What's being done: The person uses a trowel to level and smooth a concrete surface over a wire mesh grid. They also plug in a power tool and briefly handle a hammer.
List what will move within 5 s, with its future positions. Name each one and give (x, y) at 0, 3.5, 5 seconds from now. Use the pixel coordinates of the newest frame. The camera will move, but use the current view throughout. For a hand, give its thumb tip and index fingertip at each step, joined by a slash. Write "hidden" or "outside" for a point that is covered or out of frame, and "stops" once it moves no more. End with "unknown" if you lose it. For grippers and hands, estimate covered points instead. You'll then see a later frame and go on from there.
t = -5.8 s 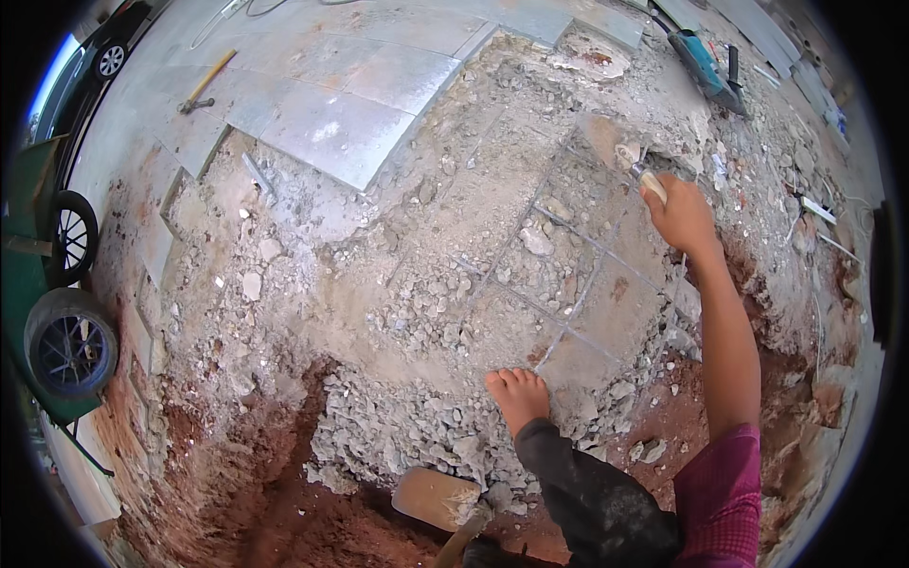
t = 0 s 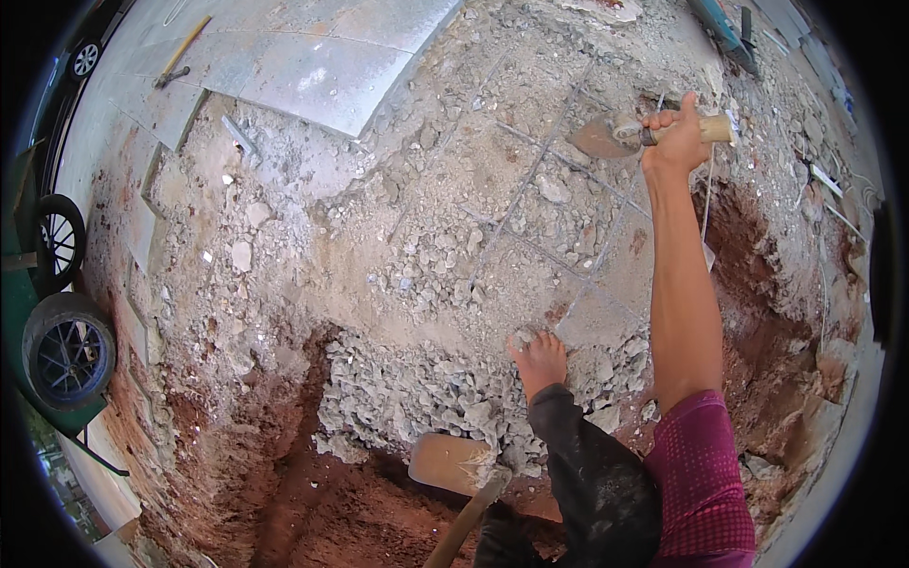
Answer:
pointed trowel with wooden handle: (642, 135) (593, 154) (538, 285)
right hand: (687, 97)/(679, 119) (613, 108)/(615, 121) (517, 277)/(531, 268)

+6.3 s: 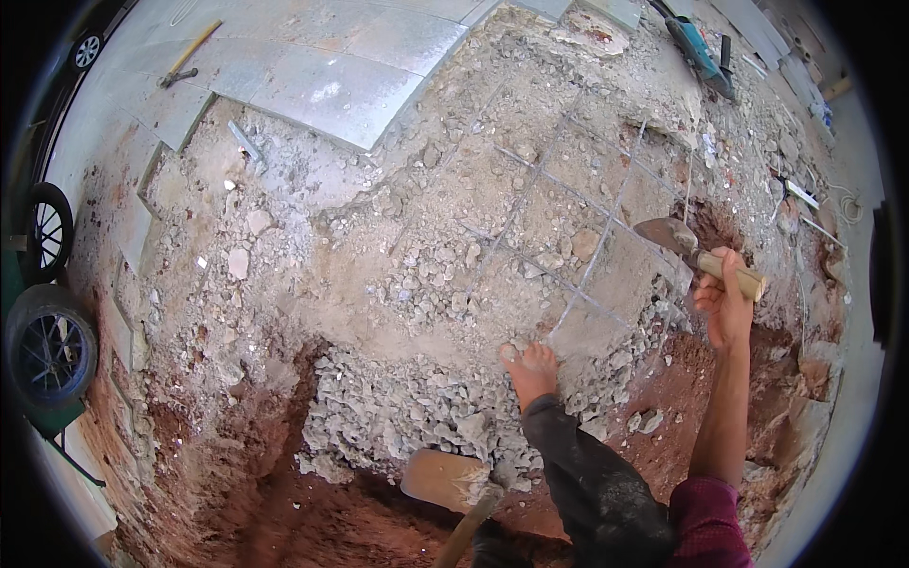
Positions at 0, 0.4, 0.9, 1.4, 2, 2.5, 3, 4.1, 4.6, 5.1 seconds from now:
pointed trowel with wooden handle: (693, 256) (699, 406) (699, 523) (712, 552) (659, 400) (600, 184) (603, 157) (538, 157) (550, 162) (562, 160)
hoe with long wooden handle: hidden (420, 555) (300, 556) (313, 534) (290, 458) stops
right hand: (731, 261)/(713, 254) (712, 430)/(709, 411) (682, 537)/(683, 527) (678, 565)/(674, 554) (646, 421)/(647, 428) (591, 203)/(598, 215) (610, 158)/(599, 188) (516, 141)/(510, 178) (543, 167)/(541, 189) (554, 159)/(544, 184)

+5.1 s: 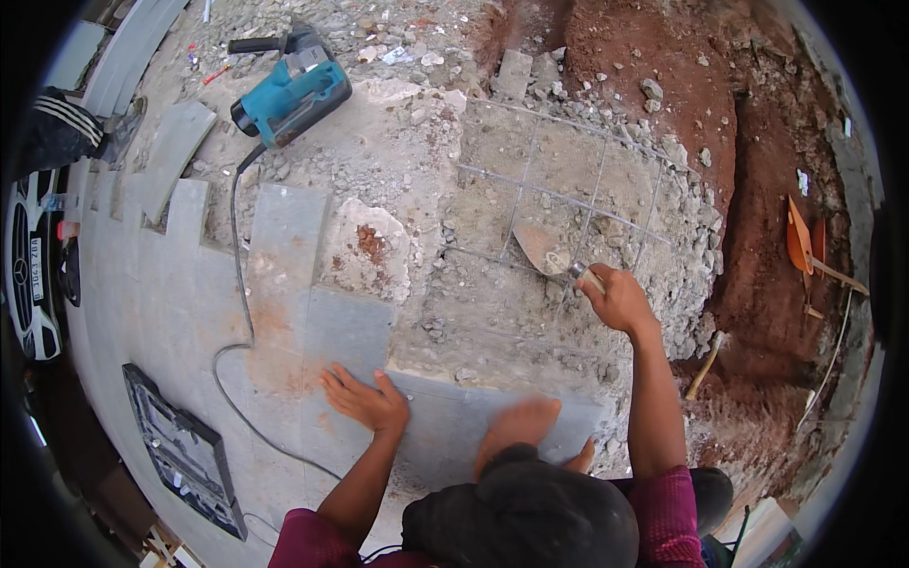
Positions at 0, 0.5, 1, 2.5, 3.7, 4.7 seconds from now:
pointed trowel with wooden handle: (565, 266) (518, 323) (471, 301) (467, 339) (564, 340) (538, 329)
right hand: (585, 282)/(594, 280) (538, 341)/(544, 345) (462, 322)/(462, 334) (458, 351)/(464, 358) (563, 358)/(581, 357) (535, 344)/(547, 340)

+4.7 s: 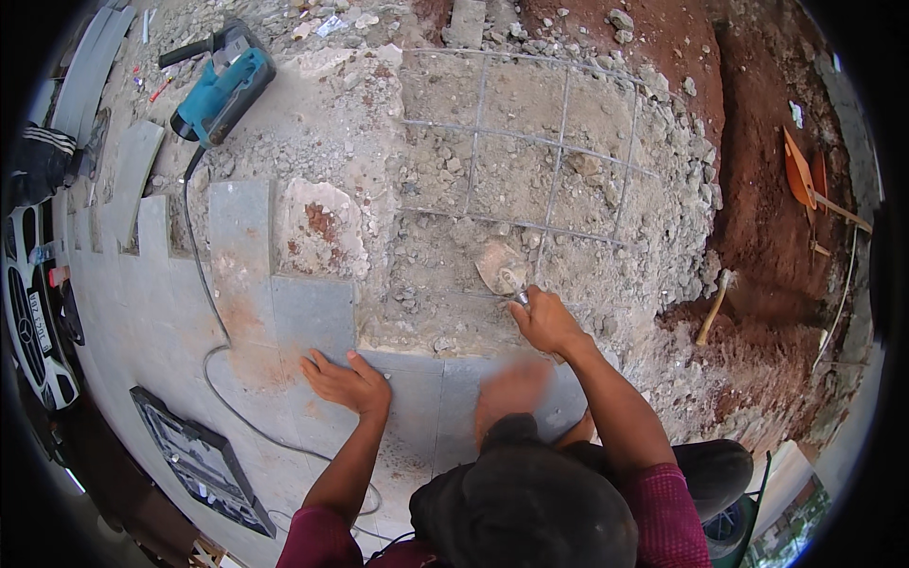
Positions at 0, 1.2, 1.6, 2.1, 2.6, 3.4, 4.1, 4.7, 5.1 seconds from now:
pointed trowel with wooden handle: (516, 288) (550, 293) (524, 271) (534, 272) (511, 275) (486, 215) (478, 226) stops
right hand: (513, 304)/(528, 298) (545, 312)/(565, 310) (523, 290)/(542, 284) (534, 289)/(555, 286) (497, 283)/(513, 294) (501, 243)/(517, 229) (494, 247)/(516, 237) (506, 256)/(515, 238) (499, 269)/(510, 249)

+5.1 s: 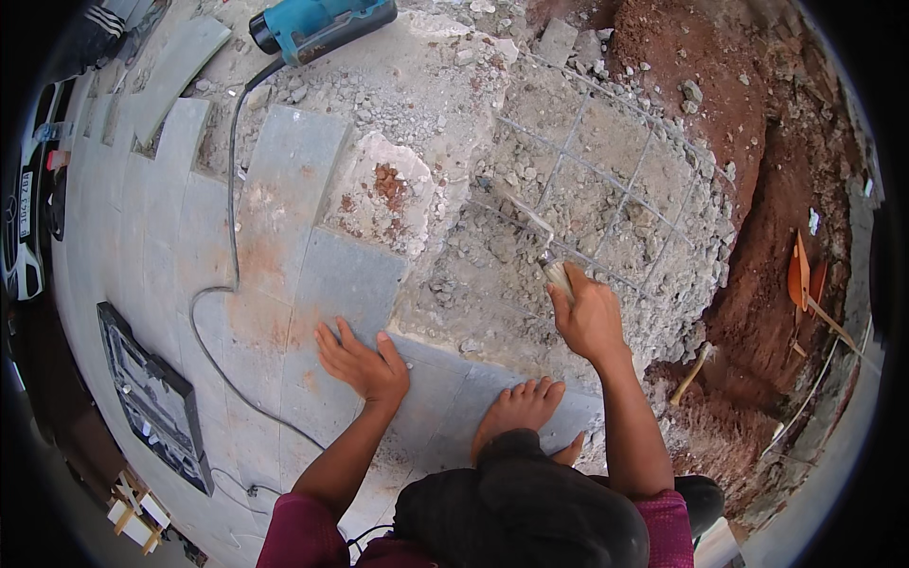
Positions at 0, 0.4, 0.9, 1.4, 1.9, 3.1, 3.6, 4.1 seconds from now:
pointed trowel with wooden handle: (544, 244) (592, 201) (559, 231) (510, 334) (484, 283) (533, 324) (525, 329) (553, 331)
right hand: (554, 287)/(566, 271) (596, 238)/(609, 234) (579, 263)/(594, 252) (520, 361)/(514, 372) (477, 298)/(474, 318) (544, 345)/(549, 356) (539, 341)/(544, 353) (568, 353)/(574, 356)

